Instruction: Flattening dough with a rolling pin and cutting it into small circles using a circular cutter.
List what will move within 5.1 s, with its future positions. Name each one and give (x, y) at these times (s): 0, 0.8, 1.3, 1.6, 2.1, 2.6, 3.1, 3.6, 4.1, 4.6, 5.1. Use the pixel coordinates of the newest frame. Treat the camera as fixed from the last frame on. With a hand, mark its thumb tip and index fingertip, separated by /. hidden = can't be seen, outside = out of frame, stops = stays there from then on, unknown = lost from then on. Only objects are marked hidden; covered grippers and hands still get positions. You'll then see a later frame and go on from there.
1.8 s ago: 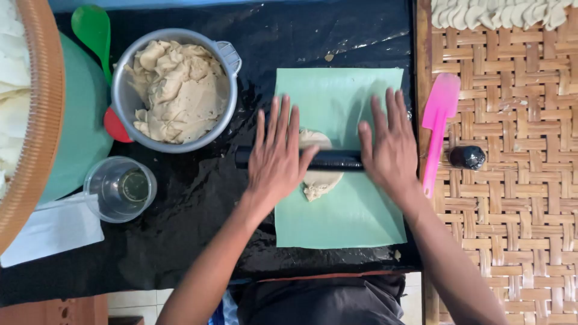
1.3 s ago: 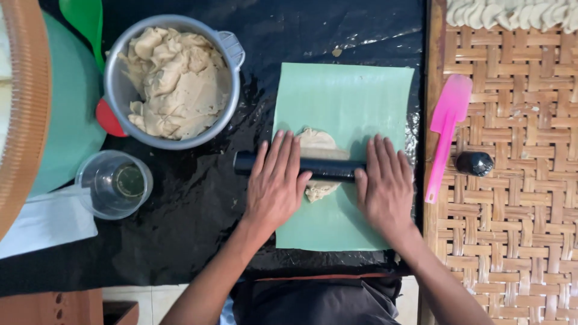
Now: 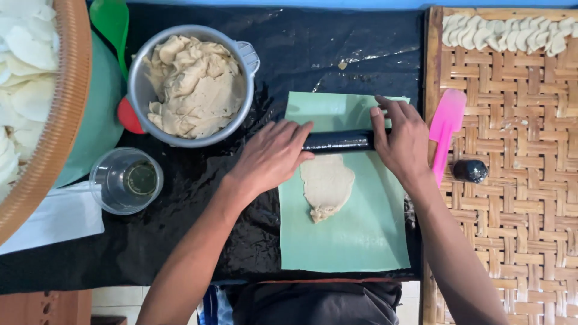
black rolling pin: (332, 142) (329, 166) (330, 143) (335, 128) (332, 128) (333, 147) (337, 112) (336, 123) (326, 163) stops
light green plastic mat: (345, 182) (344, 184) (344, 184) (344, 184) (344, 184) (344, 184) (344, 184) (350, 182) (350, 140) stops
long flattened dough piece: (327, 181) (326, 174) (326, 174) (326, 174) (326, 174) (326, 174) (326, 174) (328, 172) (328, 125) (328, 132) (328, 132)
left hand: (310, 156)/(307, 123) (296, 188)/(303, 159) (317, 145)/(300, 108) (321, 104)/(300, 65) (303, 143)/(302, 115) (317, 151)/(299, 112) (318, 60)/(295, 30) (315, 140)/(312, 112) (306, 182)/(302, 151) (317, 157)/(299, 122) (311, 163)/(294, 126)
right hand: (374, 110)/(377, 99) (365, 186)/(372, 157) (360, 133)/(373, 102) (368, 90)/(378, 68) (374, 91)/(374, 85) (353, 147)/(364, 118) (360, 60)/(365, 51) (346, 95)/(346, 91) (359, 85)/(364, 64) (358, 131)/(369, 96) (365, 147)/(387, 114)

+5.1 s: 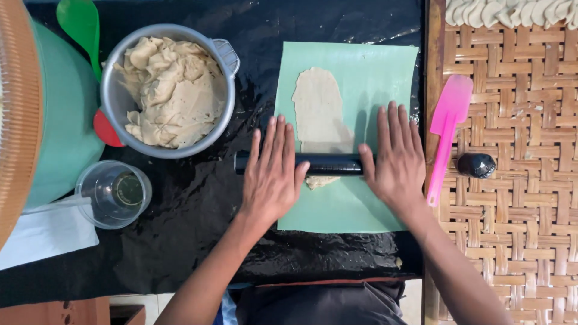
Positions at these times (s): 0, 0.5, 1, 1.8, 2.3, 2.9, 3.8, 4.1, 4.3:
black rolling pin: (325, 164) (324, 166) (336, 128) (322, 177) (323, 176) (314, 183) (329, 192) (331, 205) (327, 208)
left hand: (306, 163)/(286, 124) (305, 172)/(293, 136) (311, 84)/(290, 45) (283, 187)/(292, 167) (287, 195)/(291, 166) (292, 200)/(289, 168) (305, 216)/(296, 180) (300, 242)/(297, 210) (299, 233)/(294, 205)
right hand: (362, 144)/(385, 107) (359, 166)/(380, 128) (384, 62)/(399, 39) (358, 208)/(377, 170) (350, 233)/(334, 215) (338, 178)/(348, 142) (357, 203)/(376, 171) (361, 234)/(371, 205) (357, 238)/(368, 210)

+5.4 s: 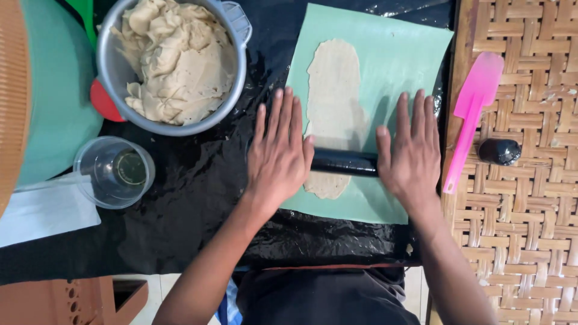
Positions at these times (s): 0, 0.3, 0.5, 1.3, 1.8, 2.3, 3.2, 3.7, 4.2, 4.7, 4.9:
black rolling pin: (341, 162) (338, 183) (337, 193) (337, 209) (335, 188) (334, 200) (330, 164) (332, 162) (333, 123) (331, 151) (331, 147)
light green plastic mat: (360, 116) (360, 116) (360, 116) (360, 116) (360, 116) (360, 116) (360, 116) (360, 116) (360, 116) (355, 160) (352, 155)
long flattened dough piece: (333, 118) (333, 118) (333, 118) (333, 118) (333, 118) (333, 118) (333, 118) (333, 118) (333, 118) (329, 170) (326, 162)
left hand: (310, 137)/(293, 99) (311, 190)/(296, 152) (297, 210)/(296, 178) (295, 222)/(297, 198) (310, 183)/(290, 144) (305, 217)/(296, 193) (318, 170)/(300, 125) (315, 160)/(294, 122) (316, 72)/(283, 29) (311, 167)/(310, 129) (310, 170)/(305, 140)
right hand: (382, 128)/(408, 95) (376, 182)/(400, 151) (371, 207)/(393, 181) (374, 226)/(381, 200) (363, 177)/(381, 138) (355, 214)/(382, 166) (361, 134)/(374, 100) (354, 158)/(364, 124) (343, 65)/(379, 14) (344, 93)/(371, 47) (355, 130)/(368, 99)

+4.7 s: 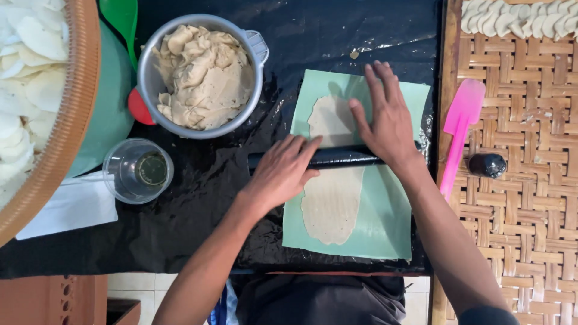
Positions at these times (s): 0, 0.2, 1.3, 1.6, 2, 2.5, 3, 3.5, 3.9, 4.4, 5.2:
black rolling pin: (334, 157) (334, 153) (332, 144) (330, 177) (332, 195) (265, 129) (277, 118) (258, 132) stops
pink spatula: (459, 134) (459, 134) (459, 134) (459, 134) (459, 134) (459, 134) (433, 111) (216, 113) (168, 112) (175, 96) (182, 89)
left hand: (315, 173)/(315, 138) (314, 175)/(311, 147) (321, 115)/(301, 76) (316, 191)/(302, 154) (311, 212)/(306, 193) (256, 173)/(232, 156) (281, 168)/(261, 149) (219, 140)/(218, 133) (195, 93)/(169, 106) (186, 91)/(176, 81) (215, 68)/(199, 86)
right hand: (346, 106)/(368, 68) (355, 138)/(367, 111) (362, 106)/(385, 73) (360, 187)/(379, 153) (388, 101)/(397, 76) (455, 126)/(500, 108) (432, 120)/(442, 110) (283, 92)/(288, 80) (256, 80)/(266, 62) (257, 77)/(259, 64) (253, 82)/(255, 55)

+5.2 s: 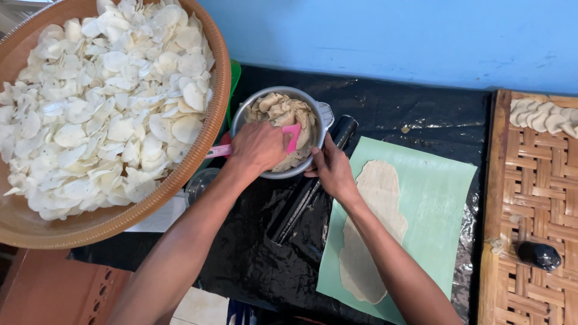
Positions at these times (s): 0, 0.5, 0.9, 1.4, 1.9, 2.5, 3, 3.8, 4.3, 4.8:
light green plastic mat: (397, 231) (397, 231) (397, 231) (397, 231) (397, 231) (397, 231) (385, 237) (383, 178) stops
long flattened dough piece: (370, 232) (370, 232) (370, 232) (370, 232) (370, 232) (370, 232) (364, 236) (366, 175) stops
pink spatula: (262, 144) (267, 144) (271, 157) (271, 165) (275, 164) (286, 170) (326, 209) (336, 245) (338, 239) (332, 249)
small dough lump: hidden hidden hidden (312, 145) (313, 142) (327, 139) (365, 177) (391, 239) (392, 228) (389, 239)
left hand: (289, 135)/(272, 146) (299, 142)/(280, 148) (301, 143)/(285, 155) (297, 148)/(283, 161) (294, 146)/(281, 163) (299, 153)/(293, 167) (334, 203)/(325, 207) (330, 256)/(357, 237) (339, 246)/(357, 227) (324, 259)/(354, 239)
right hand: (314, 148)/(318, 131) (313, 150)/(315, 134) (315, 154)/(319, 133) (308, 168)/(312, 139) (308, 171)/(314, 140) (343, 178)/(347, 153) (432, 174)/(443, 169) (433, 152)/(478, 135) stops

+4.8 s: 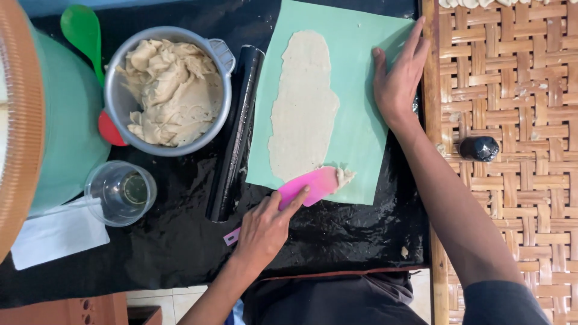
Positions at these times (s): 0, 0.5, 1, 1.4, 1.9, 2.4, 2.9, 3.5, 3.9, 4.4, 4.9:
black rolling pin: (235, 134) (235, 134) (235, 134) (235, 134) (237, 136) (296, 183) (318, 189) (321, 160) (313, 153) (312, 200) (316, 190)
light green plastic mat: (327, 103) (327, 103) (327, 103) (332, 112) (329, 111) (310, 102) stops
long flattened dough piece: (303, 107) (303, 107) (303, 107) (305, 120) (304, 121) (294, 116) stops
pink spatula: (286, 200) (274, 201) (299, 209) (174, 114) stops
left hand: (280, 213)/(305, 186) (270, 217)/(292, 192) (291, 223)/(315, 191) (177, 123)/(163, 98) (242, 174)/(217, 158) (276, 205)/(265, 179) (295, 207)/(294, 177) (312, 135)/(287, 99) (313, 169)/(311, 139) (314, 215)/(313, 185) (326, 192)/(310, 155)
right hand: (379, 54)/(427, 21) (380, 54)/(427, 22) (379, 55)/(424, 19) (377, 50)/(426, 10) (372, 51)/(419, 14) (391, 38)/(417, 6) (362, 187)/(373, 148) (369, 111)/(389, 81) (371, 123)/(374, 113) (356, 210)/(365, 176) (361, 184)/(371, 148)

